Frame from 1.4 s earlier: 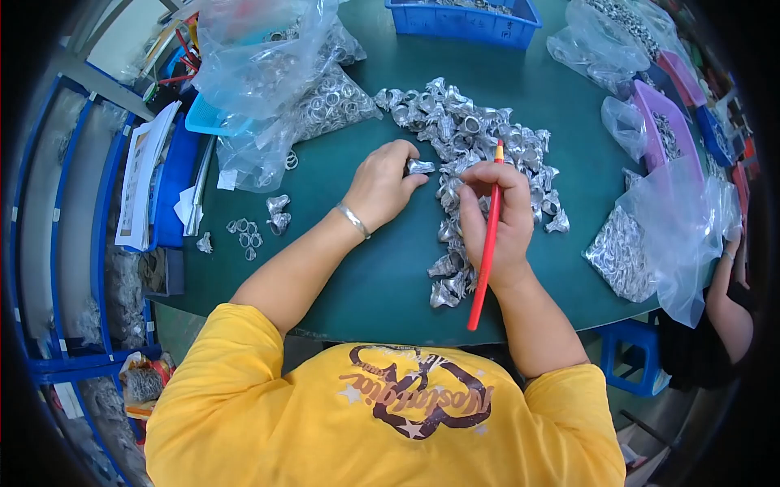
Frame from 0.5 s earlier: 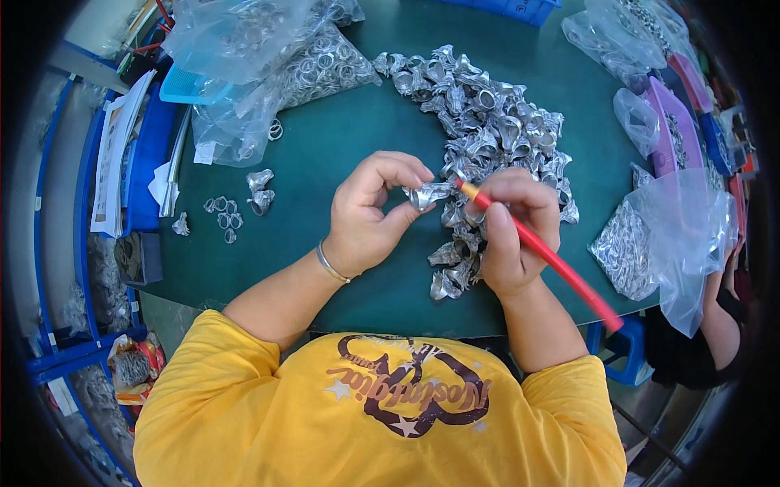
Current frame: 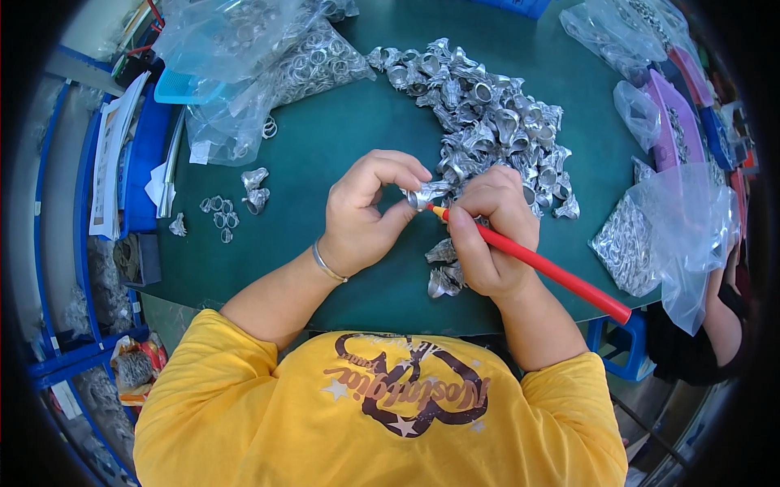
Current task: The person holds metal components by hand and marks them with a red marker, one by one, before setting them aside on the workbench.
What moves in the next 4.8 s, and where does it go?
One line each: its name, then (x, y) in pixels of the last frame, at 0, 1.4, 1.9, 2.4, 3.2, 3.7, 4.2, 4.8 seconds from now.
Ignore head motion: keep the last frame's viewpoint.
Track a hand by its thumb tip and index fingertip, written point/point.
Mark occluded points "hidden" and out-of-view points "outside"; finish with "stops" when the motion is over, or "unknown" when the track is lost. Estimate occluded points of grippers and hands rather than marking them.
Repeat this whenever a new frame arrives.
red marker pencil: (531, 258) (543, 228) (539, 226) (539, 248) (518, 258) (527, 255) (518, 256) (471, 245)
silver cast metal ring: hidden (392, 170) (403, 180) (422, 204) (408, 206) stops
left hand: (418, 203)/(414, 184) (388, 186)/(415, 128) (400, 200)/(402, 164) (415, 223)/(417, 182) (422, 223)/(412, 192) (415, 223)/(411, 186) (414, 219)/(407, 194) (409, 212)/(386, 166)
right hand: (453, 212)/(462, 213) (479, 175)/(486, 178) (474, 179)/(481, 179) (473, 202)/(482, 205) (446, 215)/(451, 215) (453, 211)/(459, 210) (444, 212)/(450, 211) (426, 202)/(434, 185)

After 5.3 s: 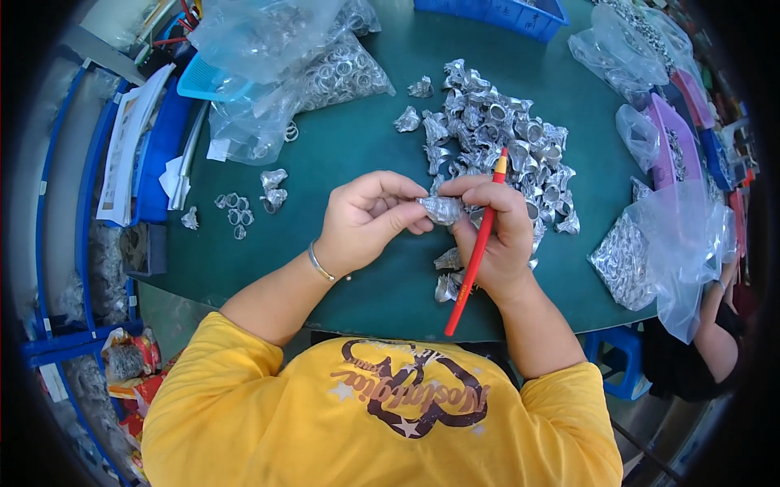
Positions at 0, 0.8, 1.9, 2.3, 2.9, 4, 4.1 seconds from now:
red marker pencil: (481, 241) (491, 234) (543, 256) (543, 245) (489, 239) (496, 224) (480, 226)
silver cast metal ring: (407, 119) (411, 122) (426, 213) (431, 214) (441, 193) hidden hidden
silver cast metal ring: hidden hidden hidden hidden hidden (425, 155) (433, 175)
left hand: (417, 214)/(420, 194) (408, 131)/(409, 117) (435, 225)/(437, 191) (438, 227)/(439, 191) (419, 212)/(425, 162) (413, 145)/(416, 137) (427, 168)/(433, 157)
right hand: (456, 207)/(467, 197) (482, 184)/(499, 171) (472, 223)/(478, 221) (475, 206)/(478, 207) (457, 206)/(476, 202) (480, 183)/(498, 175) (459, 194)/(480, 182)

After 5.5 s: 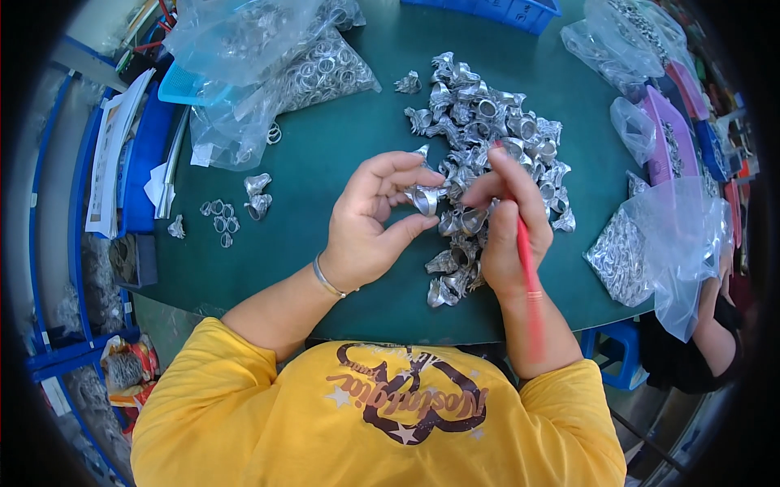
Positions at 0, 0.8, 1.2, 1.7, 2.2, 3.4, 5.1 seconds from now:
red marker pencil: (525, 250) (544, 251) (490, 243) (497, 246) (512, 237) (539, 266) (541, 252)
silver cast metal ring: (424, 198) (425, 206) (426, 204) (429, 177) hidden hidden hidden
silver cast metal ring: hidden hidden hidden hidden (436, 195) (421, 205) (418, 202)
left hand: (431, 223)/(417, 151) (429, 227)/(415, 164) (412, 186)/(419, 198) (424, 210)/(412, 191) (407, 103)/(395, 85) (420, 228)/(420, 192) (423, 225)/(421, 185)
right hand: (477, 198)/(482, 175) (486, 202)/(485, 197) (443, 206)/(464, 185) (455, 193)/(468, 180) (482, 176)/(490, 168) (484, 230)/(481, 222) (489, 208)/(489, 208)

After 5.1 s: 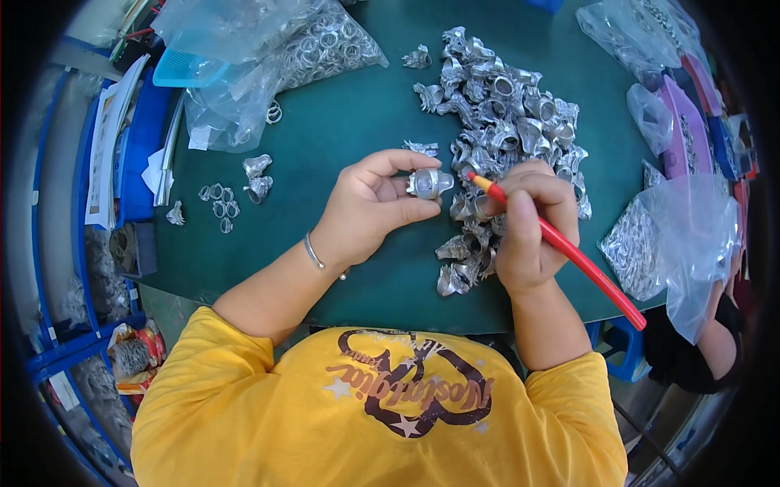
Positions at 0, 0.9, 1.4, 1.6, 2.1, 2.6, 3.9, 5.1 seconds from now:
red marker pencil: (561, 243) (576, 225) (563, 223) (561, 249) (540, 249) (558, 244) (524, 232) (559, 232)
silver cast metal ring: (420, 149) (420, 149) (425, 167) (421, 179) (425, 194) (431, 189) outside hidden
silver cast metal ring: (427, 96) (427, 96) (427, 96) (427, 96) (427, 96) (427, 96) (427, 96) (422, 191)
left hand: (434, 209)/(433, 166) outside (424, 190)/(425, 148) (428, 198)/(427, 159) (437, 207)/(440, 176) (431, 209)/(437, 173) (208, 12)/(177, 7) (434, 204)/(431, 170)
right hand: (507, 192)/(507, 192) (523, 165)/(519, 167) (502, 171)/(500, 174) (489, 198)/(496, 203) (466, 202)/(474, 204) (492, 192)/(496, 196) (490, 167)/(497, 164) (486, 192)/(491, 197)

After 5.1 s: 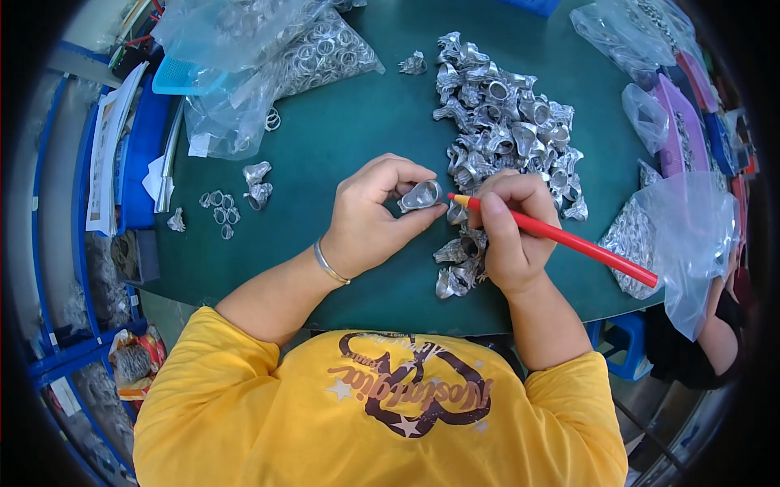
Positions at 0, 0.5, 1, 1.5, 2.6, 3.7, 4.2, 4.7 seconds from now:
red marker pencil: (555, 234) (556, 230) (569, 223) (571, 227) (565, 227) (542, 255) (553, 246) (550, 250)
silver cast metal ring: (419, 196) (421, 206) (437, 189) (400, 143) hidden hidden hidden hidden
silver cast metal ring: (413, 63) (413, 63) (413, 63) (413, 63) (435, 182) (422, 195) stops
left hand: (431, 208)/(428, 175) (436, 219)/(436, 186) (413, 169)/(445, 161) (391, 168)/(380, 157) (434, 195)/(427, 142) (440, 215)/(434, 178) (438, 224)/(426, 166) (440, 221)/(418, 149)
right hand: (482, 196)/(487, 200) (486, 192)/(487, 194) (511, 176)/(513, 177) (512, 179)/(513, 181) (503, 175)/(502, 174) (472, 211)/(480, 209) (498, 195)/(502, 195) (483, 207)/(492, 205)

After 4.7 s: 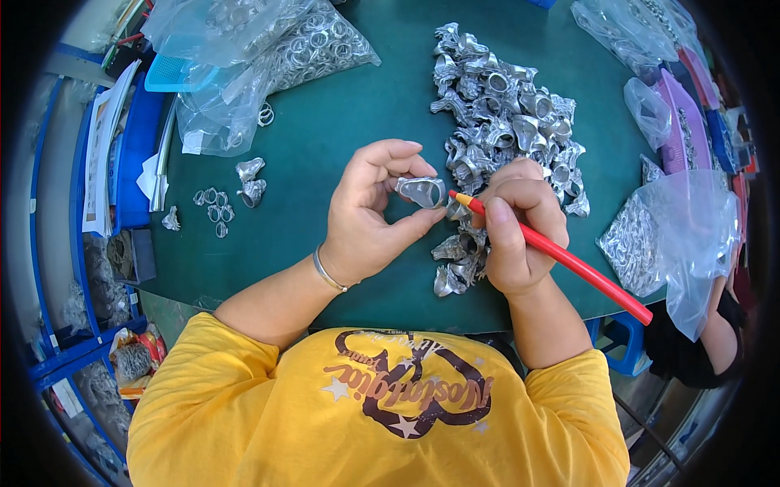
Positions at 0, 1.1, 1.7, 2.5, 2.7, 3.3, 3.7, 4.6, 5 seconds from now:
red marker pencil: (552, 250) (568, 244) (571, 233) (564, 245) (560, 249) (579, 233) (580, 242) (571, 235) (560, 242)
silver cast metal ring: (422, 191) (355, 119) hidden hidden hidden hidden hidden hidden hidden
silver cast metal ring: hidden hidden (441, 65) (434, 178) (435, 182) (440, 163) hidden hidden hidden
silver cast metal ring: hidden hidden hidden hidden hidden hidden hidden (400, 134) (413, 172)
left hand: (438, 217)/(416, 143) (366, 148)/(343, 135) (449, 70)/(432, 74) (431, 198)/(411, 124) (432, 199)/(413, 128) (422, 168)/(429, 135) outside (397, 145)/(401, 120) (415, 188)/(413, 139)
right hand: (483, 204)/(492, 202) (508, 185)/(514, 188) (513, 173)/(517, 177) (496, 194)/(503, 196) (492, 201)/(499, 198) (529, 173)/(530, 180) (526, 177)/(527, 184) (511, 175)/(515, 179) (496, 185)/(502, 191)

